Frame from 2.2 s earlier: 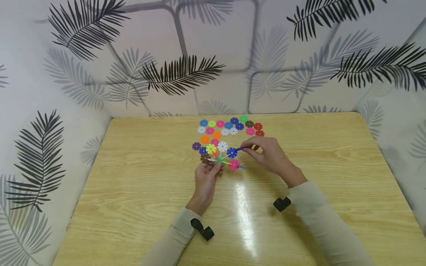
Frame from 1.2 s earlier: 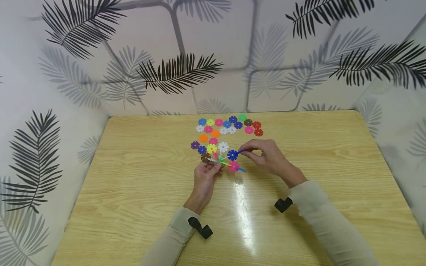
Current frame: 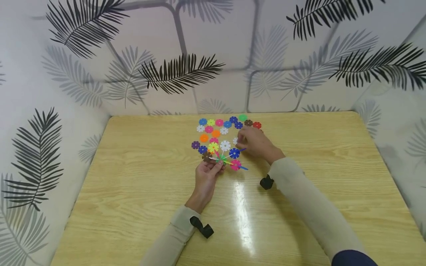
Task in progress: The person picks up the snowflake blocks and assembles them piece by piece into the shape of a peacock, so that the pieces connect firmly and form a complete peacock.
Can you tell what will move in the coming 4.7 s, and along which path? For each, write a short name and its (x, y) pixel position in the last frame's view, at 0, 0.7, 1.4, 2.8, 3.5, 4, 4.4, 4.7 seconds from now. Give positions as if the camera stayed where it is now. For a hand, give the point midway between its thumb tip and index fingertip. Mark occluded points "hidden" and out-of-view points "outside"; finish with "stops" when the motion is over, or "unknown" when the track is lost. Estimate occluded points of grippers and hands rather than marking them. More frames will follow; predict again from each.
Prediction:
multicolored snowflake block assembly: (222, 159) (224, 159) (225, 161) (226, 162) (226, 160) (228, 161) (230, 163) (230, 164)
dark blue snowflake block: (243, 150) (244, 153) (246, 156) (246, 158) (247, 156) (250, 161) (251, 171) (251, 174)
white snowflake block: (236, 141) (235, 138) (234, 141) (236, 144) (236, 141) (241, 144) (248, 153) (249, 155)
red snowflake block: hidden hidden hidden hidden (259, 133) (248, 132) (234, 140) (234, 141)
right hand: (237, 143) (236, 138) (234, 141) (236, 143) (255, 133) (248, 131) (235, 136) (235, 138)

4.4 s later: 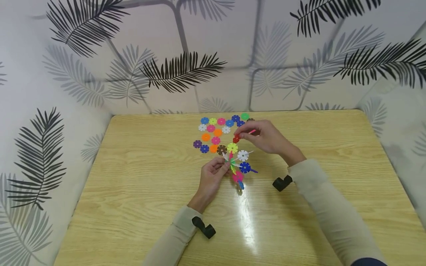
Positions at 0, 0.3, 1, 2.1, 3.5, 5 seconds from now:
multicolored snowflake block assembly: (232, 163) (232, 163) (233, 165) (233, 166) (226, 158) (223, 157)
dark blue snowflake block: (254, 171) (253, 174) (253, 175) (253, 177) (244, 146) (243, 145)
white snowflake block: (250, 152) (252, 154) (252, 156) (252, 158) (230, 136) (227, 136)
red snowflake block: (236, 139) (236, 140) (236, 143) (234, 144) (210, 142) (207, 141)
red snowflake block: (260, 123) (260, 123) (260, 123) (260, 123) (257, 131) (246, 156)
right hand: (237, 135) (237, 138) (237, 140) (235, 142) (254, 138) (247, 155)

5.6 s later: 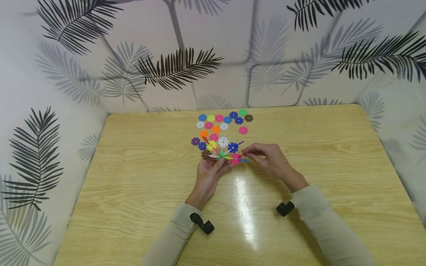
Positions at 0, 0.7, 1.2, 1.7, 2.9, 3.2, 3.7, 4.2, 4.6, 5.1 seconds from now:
dark blue snowflake block: (240, 143) (241, 144) (242, 144) (240, 141) (240, 141) (239, 140) (241, 142) (242, 142) (245, 147) (247, 150)
white snowflake block: hidden hidden hidden (225, 134) (224, 134) (223, 134) (225, 135) (226, 136) (230, 136) (234, 136)
red snowflake block: (206, 140) (206, 141) (207, 141) (205, 141) (207, 141) (206, 141) (208, 143) (208, 142) (211, 137) (214, 136)
pink snowflake block: (244, 130) (244, 130) (244, 130) (244, 130) (244, 148) (242, 146) (244, 148) (244, 148) (246, 153) (247, 157)
brown snowflake block: (248, 117) (248, 117) (248, 117) (248, 117) (248, 117) (248, 117) (248, 117) (248, 117) (248, 117) (246, 131)
right hand: (243, 153) (244, 154) (244, 154) (245, 131) (247, 148) (246, 148) (246, 148) (245, 148) (249, 121) (249, 130)

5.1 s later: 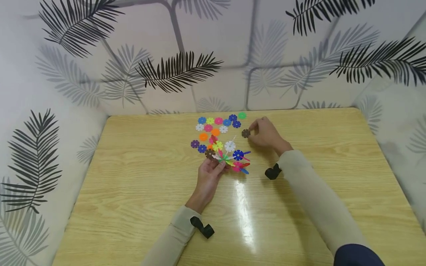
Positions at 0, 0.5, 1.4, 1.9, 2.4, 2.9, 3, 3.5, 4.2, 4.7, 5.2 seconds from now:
dark blue snowflake block: (246, 152) (246, 154) (246, 158) (246, 158) (247, 161) stops
brown snowflake block: (246, 133) (244, 139) (244, 151) (244, 151) (244, 154) stops
right hand: (248, 133) (245, 140) (243, 150) (243, 151) (242, 154) stops

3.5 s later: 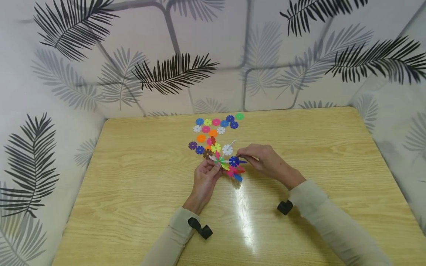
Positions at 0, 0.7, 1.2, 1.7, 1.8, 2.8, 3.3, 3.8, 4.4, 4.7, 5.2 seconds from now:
multicolored snowflake block assembly: (222, 161) (222, 161) (222, 159) (221, 160) (221, 160) (221, 159) (213, 160) stops
dark blue snowflake block: (243, 162) (243, 161) (243, 159) (242, 161) (243, 161) (242, 161) (234, 165) (233, 168) stops
white snowflake block: (232, 143) (232, 142) (232, 142) (232, 142) (232, 142) (231, 142) (231, 146) (231, 150) (235, 152) stops
red snowflake block: (213, 140) (213, 140) (214, 140) (212, 139) (213, 139) (213, 138) (216, 137) (217, 137) (222, 138) stops
red snowflake block: (240, 171) (240, 169) (240, 168) (240, 170) (240, 170) (239, 170) (232, 174) (225, 178) stops
pink snowflake block: hidden (239, 166) hidden hidden hidden (238, 167) (230, 171) stops
brown snowflake block: (240, 156) (240, 155) (239, 154) (238, 155) (238, 155) (240, 157) (233, 159) (233, 160) (235, 159) (239, 157) (236, 160)
right hand: (238, 155) (238, 154) (237, 153) (237, 155) (238, 155) (237, 155) (232, 158) (231, 160) (236, 157) (241, 156) (236, 161)

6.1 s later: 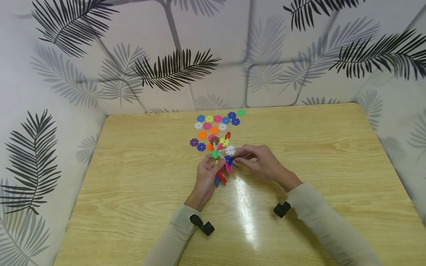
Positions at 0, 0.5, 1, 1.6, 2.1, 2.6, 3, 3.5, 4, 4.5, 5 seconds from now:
multicolored snowflake block assembly: (216, 154) (217, 154) (215, 153) (216, 152) (218, 153) (218, 155) (219, 155) (222, 156) stops
dark blue snowflake block: (235, 165) (238, 163) (236, 162) (238, 151) (241, 148) (240, 150) (241, 152) (244, 147) (246, 145) (242, 143) (243, 147)
white snowflake block: hidden hidden (235, 142) (229, 135) (230, 136) (231, 136) (232, 137) (231, 135) (232, 134) (227, 134) (230, 137)
red snowflake block: (228, 136) (226, 135) (220, 132) (212, 131) (211, 133) (211, 134) (212, 134) (211, 136) (213, 137) (208, 140) (210, 140)
red snowflake block: (222, 179) (227, 176) hidden hidden hidden hidden hidden hidden hidden (245, 157) (245, 161)
pink snowflake block: (228, 168) (233, 168) hidden hidden (239, 155) (238, 155) (240, 154) (243, 153) stops
brown snowflake block: (236, 157) (239, 156) (236, 155) (235, 145) (237, 143) stops
right hand: (235, 157) (239, 152) (227, 171) (222, 165) (227, 162) (229, 161) (229, 162) (230, 162) (233, 162) (253, 152) (239, 116)

